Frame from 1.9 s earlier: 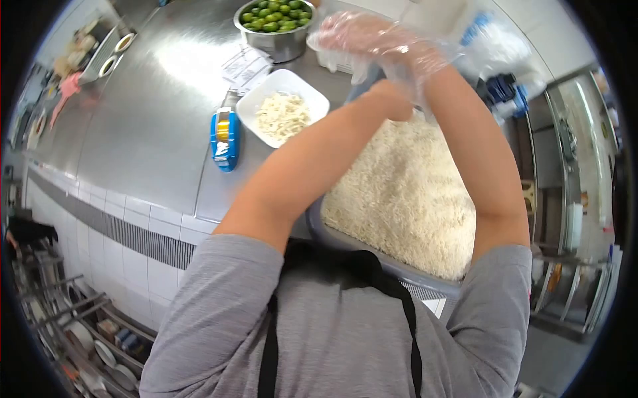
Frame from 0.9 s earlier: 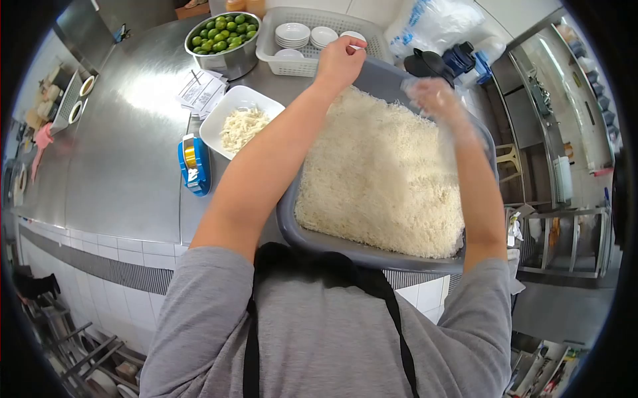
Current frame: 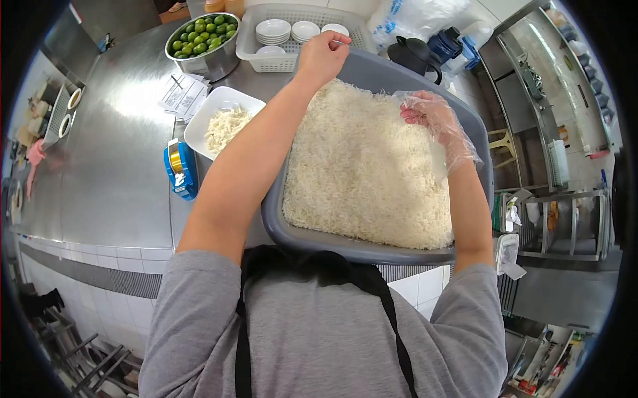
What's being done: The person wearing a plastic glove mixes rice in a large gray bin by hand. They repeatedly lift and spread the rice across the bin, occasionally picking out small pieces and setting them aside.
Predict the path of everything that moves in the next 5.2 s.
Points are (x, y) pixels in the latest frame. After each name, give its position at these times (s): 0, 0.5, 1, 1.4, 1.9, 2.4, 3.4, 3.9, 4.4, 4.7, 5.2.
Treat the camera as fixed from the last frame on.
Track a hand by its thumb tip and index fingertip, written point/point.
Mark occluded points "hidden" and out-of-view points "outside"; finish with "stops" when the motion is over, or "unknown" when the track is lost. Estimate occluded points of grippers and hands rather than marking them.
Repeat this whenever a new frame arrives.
white rice: (367, 169) (366, 169) (364, 171) (363, 178) (363, 178) (370, 170) (370, 170) (381, 170) (375, 171) (367, 172) (368, 167)
left hand: (345, 48)/(347, 44) (345, 49)/(346, 44) (345, 49)/(346, 45) (352, 82)/(354, 78) (363, 80)/(368, 70) (351, 86)/(353, 83) (355, 82)/(352, 77) stops
right hand: (410, 100)/(407, 99) (409, 101)/(398, 97) (373, 124)/(371, 119) (383, 76)/(385, 73) (225, 54)/(229, 47) (429, 135)/(430, 134) (446, 176)/(449, 173) (424, 141)/(424, 125) (416, 151)/(414, 146) (382, 164)/(380, 156) (375, 223)/(372, 218)

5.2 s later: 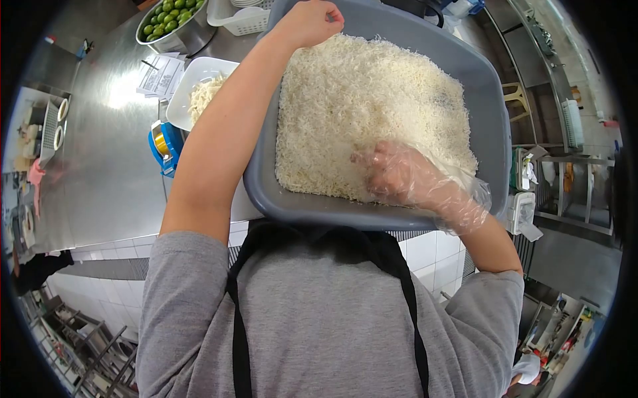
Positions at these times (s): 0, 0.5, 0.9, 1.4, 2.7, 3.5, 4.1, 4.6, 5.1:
white rice: (367, 119) (363, 127) (361, 136) (361, 136) (366, 123) stops
left hand: (339, 25)/(336, 21) (339, 26)/(335, 20) (340, 32)/(345, 26) (330, 8)/outside (332, 9)/outside stops
right hand: (379, 183)/(374, 178) (399, 143)/(399, 133) (358, 47)/(353, 33) (164, 78)/(168, 68) (393, 140)/(397, 123) (409, 71)/(406, 70) (346, 102)/(351, 82) (428, 103)/(430, 98) (425, 59)/(424, 66)

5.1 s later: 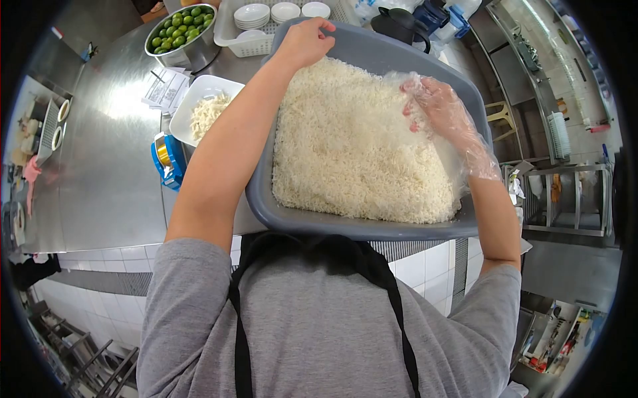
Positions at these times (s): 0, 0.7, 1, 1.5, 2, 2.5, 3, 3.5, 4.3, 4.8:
white rice: (359, 144) (359, 144) (360, 145) (354, 146) (350, 148) (349, 149) (344, 150) (353, 147) (344, 151) (351, 155)
left hand: (332, 40)/(330, 29) (331, 42)/(330, 30) (331, 41)/(330, 31) (332, 39)/(330, 29) (330, 36)/(328, 28) (330, 36)/(329, 27) (331, 36)/(329, 27) (330, 36)/(328, 27) (332, 36)/(330, 27) (331, 52)/(338, 46)
right hand: (411, 84)/(411, 89) (407, 100)/(399, 93) (414, 103)/(412, 102) (379, 102)/(378, 101) (302, 107)/(302, 103) (304, 102)/(301, 95) (329, 73)/(325, 76) (289, 114)/(289, 109) (357, 75)/(361, 73) (224, 28)/(215, 21)

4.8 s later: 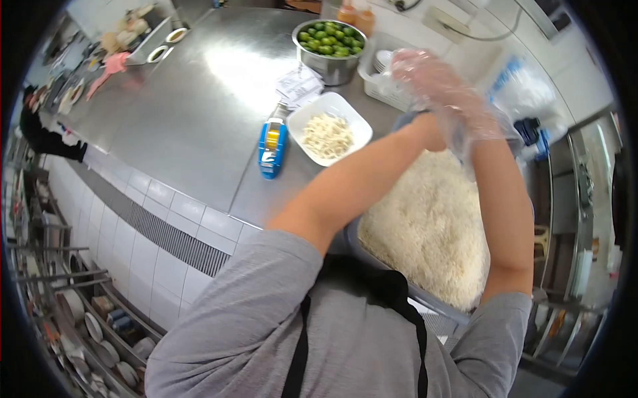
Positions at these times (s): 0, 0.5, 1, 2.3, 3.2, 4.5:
left hand: (444, 134)/(450, 131) (444, 141)/(447, 135) (446, 131)/(448, 122) (450, 128)/(450, 119) stops
right hand: (399, 79)/(393, 67) (414, 62)/(409, 64) (435, 161)/(434, 149) (468, 189)/(463, 179) (473, 218)/(474, 206) (489, 196)/(488, 197)

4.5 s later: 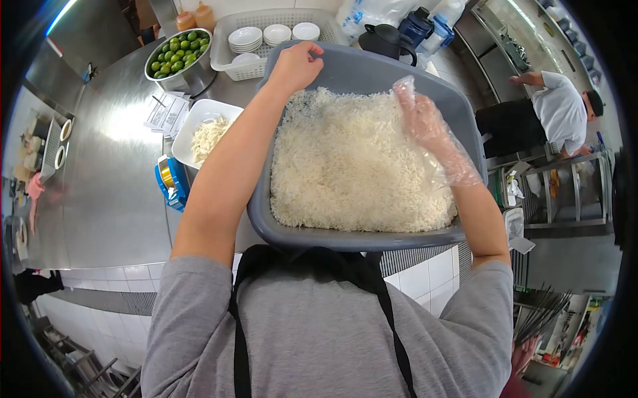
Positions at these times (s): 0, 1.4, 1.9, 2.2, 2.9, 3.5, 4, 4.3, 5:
white rice: (359, 162) (365, 165) (363, 163) (366, 164) (363, 161) (357, 162) (348, 172) (348, 172) (369, 157)
left hand: (320, 61)/(318, 52) (321, 63)/(319, 54) (320, 64)/(319, 55) (320, 67)/(319, 58) (321, 67)/(320, 58) (323, 72)/(322, 63) (314, 84)/(316, 79) (322, 78)/(326, 74) (322, 78)/(322, 70)
right hand: (395, 106)/(397, 107) (420, 122)/(420, 116) (403, 195)/(406, 163) (364, 173)/(358, 140) (402, 126)/(398, 124) (378, 107)/(378, 103) (206, 70)/(207, 62) (232, 39)/(241, 31) (338, 212)/(323, 183)

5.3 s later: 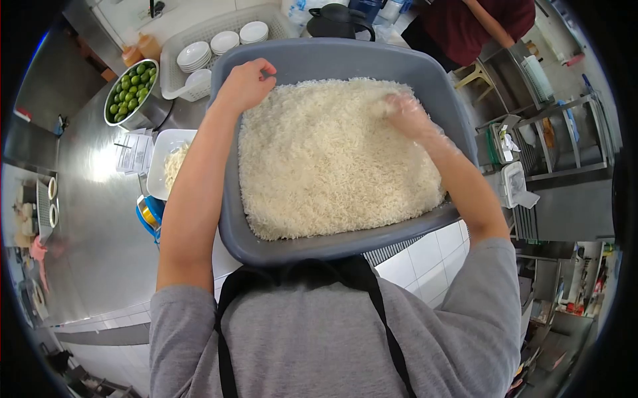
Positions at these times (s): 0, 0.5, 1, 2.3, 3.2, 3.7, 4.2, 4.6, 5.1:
white rice: (335, 157) (341, 157) (345, 155) (338, 160) (330, 161) (317, 170) (317, 170) (327, 166) (295, 194)
left hand: (272, 81)/(271, 72) (273, 82)/(270, 74) (273, 80)/(271, 72) (273, 80)/(271, 71) (275, 80)/(271, 71) (271, 75)/(274, 66) (276, 80)/(274, 72) (278, 82)/(275, 76) (267, 101)/(271, 93)
right hand: (385, 118)/(383, 101) (405, 73)/(405, 71) (415, 92)/(411, 89) (376, 103)/(372, 100) (387, 139)/(391, 135) (182, 97)/(190, 89) (304, 81)/(306, 81) (333, 187)/(332, 181) (199, 90)/(197, 83)

